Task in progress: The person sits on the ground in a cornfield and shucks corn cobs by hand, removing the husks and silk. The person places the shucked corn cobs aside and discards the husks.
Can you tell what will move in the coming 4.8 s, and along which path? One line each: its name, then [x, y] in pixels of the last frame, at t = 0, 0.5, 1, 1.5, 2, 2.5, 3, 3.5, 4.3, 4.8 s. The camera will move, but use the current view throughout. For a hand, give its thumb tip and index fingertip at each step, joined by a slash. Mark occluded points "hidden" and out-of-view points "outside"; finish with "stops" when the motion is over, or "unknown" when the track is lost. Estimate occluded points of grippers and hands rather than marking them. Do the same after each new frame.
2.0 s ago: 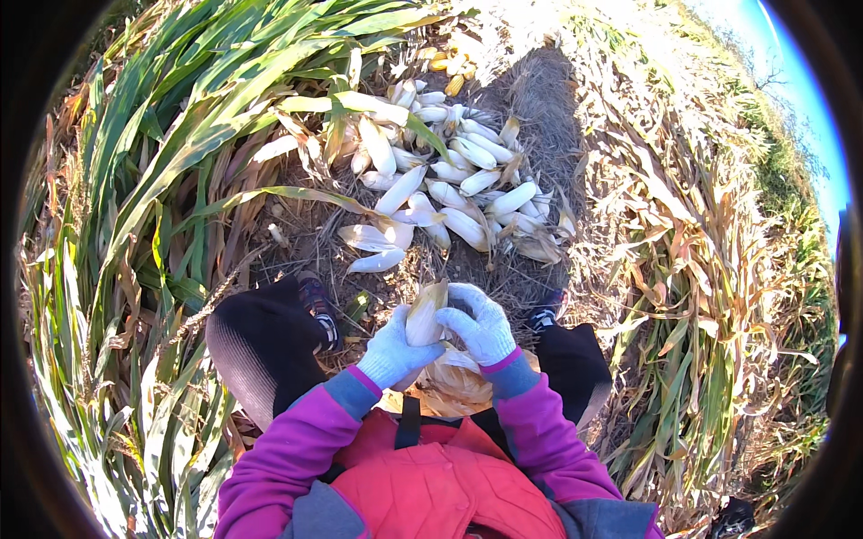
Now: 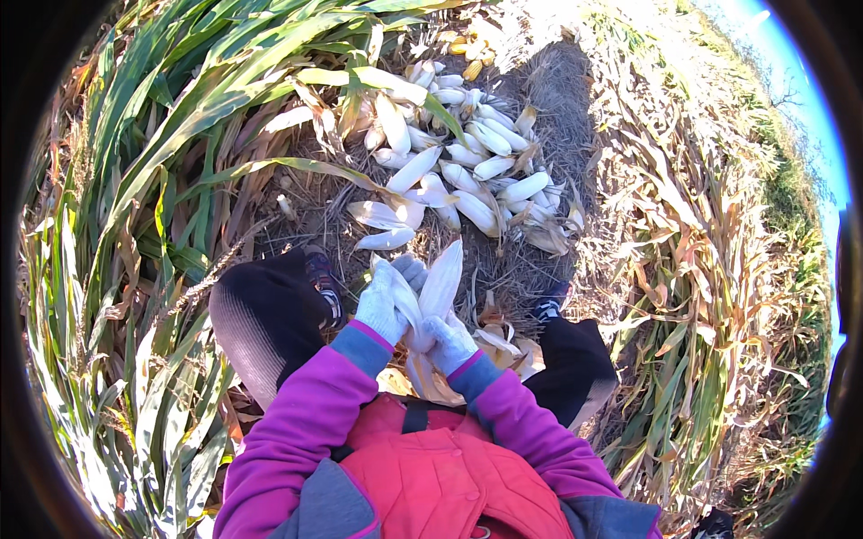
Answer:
yellow corn cob with pale husk: [438, 287] [503, 258] [417, 274] [421, 280] [419, 286] [447, 290] [415, 288] [422, 296] [431, 305] [489, 289]
left hand: [381, 259]/[407, 257] [422, 281]/[410, 271] [424, 286]/[417, 274] [445, 305]/[419, 278] [443, 311]/[425, 284] [458, 322]/[439, 286] [403, 269]/[414, 267] [413, 269]/[419, 259] [405, 269]/[412, 280] [365, 259]/[377, 270]
right hand: [425, 318]/[420, 296] [491, 273]/[490, 266] [414, 334]/[428, 295] [397, 343]/[394, 324] [436, 368]/[435, 342] [466, 261]/[460, 259] [478, 266]/[468, 285] [444, 314]/[450, 284] [418, 329]/[432, 286] [517, 277]/[506, 278]

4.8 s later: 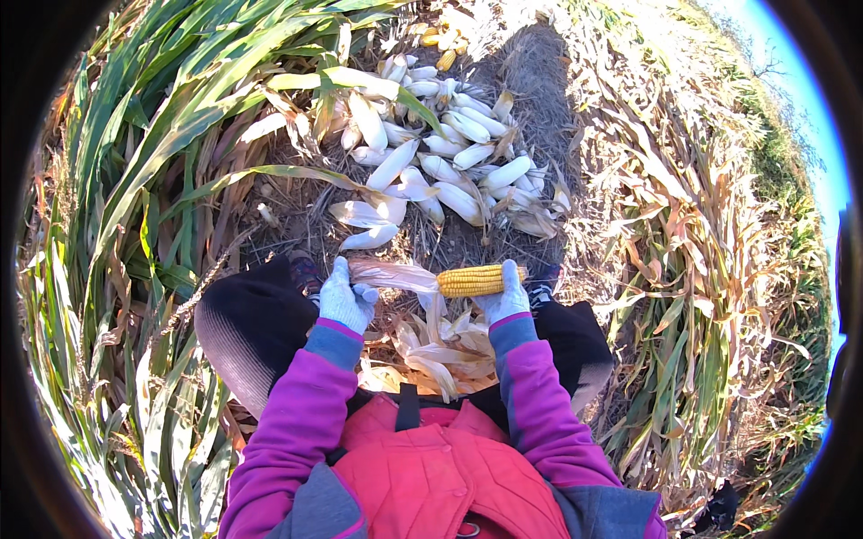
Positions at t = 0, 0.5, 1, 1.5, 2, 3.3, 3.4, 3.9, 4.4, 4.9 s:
yellow corn cob with pale husk: [475, 280] [406, 305] [430, 357] [434, 354] [403, 333] [460, 262] [485, 162] hidden hidden hidden
pinkish strip of corn husk: hidden hidden hidden hidden [393, 249] [343, 318] stops
left hand: [347, 260]/[360, 270] [407, 282]/[415, 283] [453, 336]/[450, 325] [451, 338]/[454, 310] [419, 308]/[417, 286] [431, 247]/[431, 243] [440, 261]/[437, 258] [451, 295]/[442, 292] [442, 298]/[437, 291] [453, 284]/[444, 281]
right hand: [503, 265]/[491, 267] [429, 329]/[443, 305] [434, 261]/[425, 262] [543, 253]/[534, 251] [445, 293]/[435, 289] [455, 254]/[454, 263] [495, 165]/[484, 165] [532, 233]/[540, 222] [526, 248]/[534, 227] [535, 240]/[556, 223]

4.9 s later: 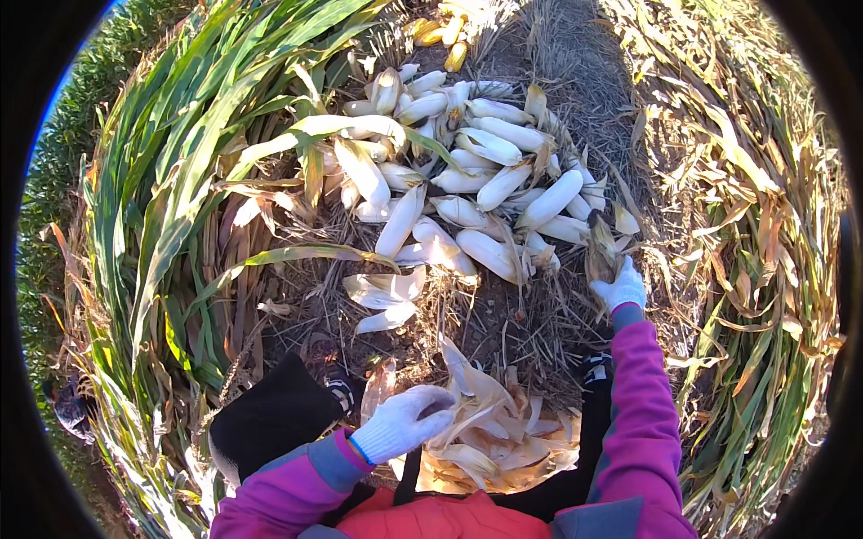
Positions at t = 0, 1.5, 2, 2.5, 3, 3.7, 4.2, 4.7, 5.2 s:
corn ear with brownish husk: [603, 256] [403, 463] [389, 473] [388, 482] [331, 425] [329, 437] [408, 440] [388, 442] [380, 452]
left hand: [450, 415]/[448, 399] [421, 452]/[416, 399] [366, 419]/[375, 403] [360, 417]/[375, 414] [263, 359]/[284, 357] [233, 394]/[265, 387] [409, 496]/[396, 475] [367, 403]/[382, 392] [280, 394]/[286, 373]
right hand: [593, 286]/[621, 256] [407, 432]/[421, 420] [375, 453]/[393, 421] [389, 437]/[390, 433] [431, 434]/[435, 430] [380, 459]/[396, 429] [390, 437]/[393, 416] [414, 418]/[413, 407] [629, 327]/[637, 284]

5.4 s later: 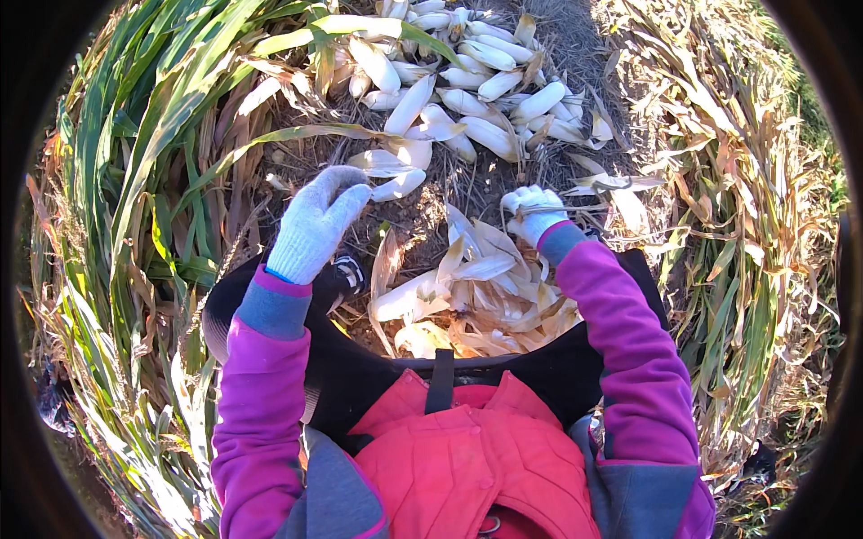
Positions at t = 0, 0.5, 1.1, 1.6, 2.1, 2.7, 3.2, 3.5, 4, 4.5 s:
corn ear with brownish husk: [409, 296] [401, 293] [402, 283] [465, 308] [462, 322] [391, 288] [385, 263] [423, 266] [431, 308] [437, 310]
left hand: [361, 191]/[363, 181] [385, 213]/[386, 202] [424, 292]/[418, 246] [464, 303]/[439, 259] [447, 286]/[453, 265] [366, 214]/[380, 206] [365, 211]/[383, 200] [404, 228]/[411, 214] [403, 223]/[416, 216] [418, 227]/[425, 222]
right hand: [514, 221]/[512, 206] [422, 291]/[423, 290] [456, 260]/[440, 252] [483, 251]/[482, 220] [482, 216]/[466, 214] [473, 239]/[465, 260] [483, 257]/[511, 217] [429, 300]/[445, 263] [451, 319]/[446, 284] [453, 321]/[437, 290]

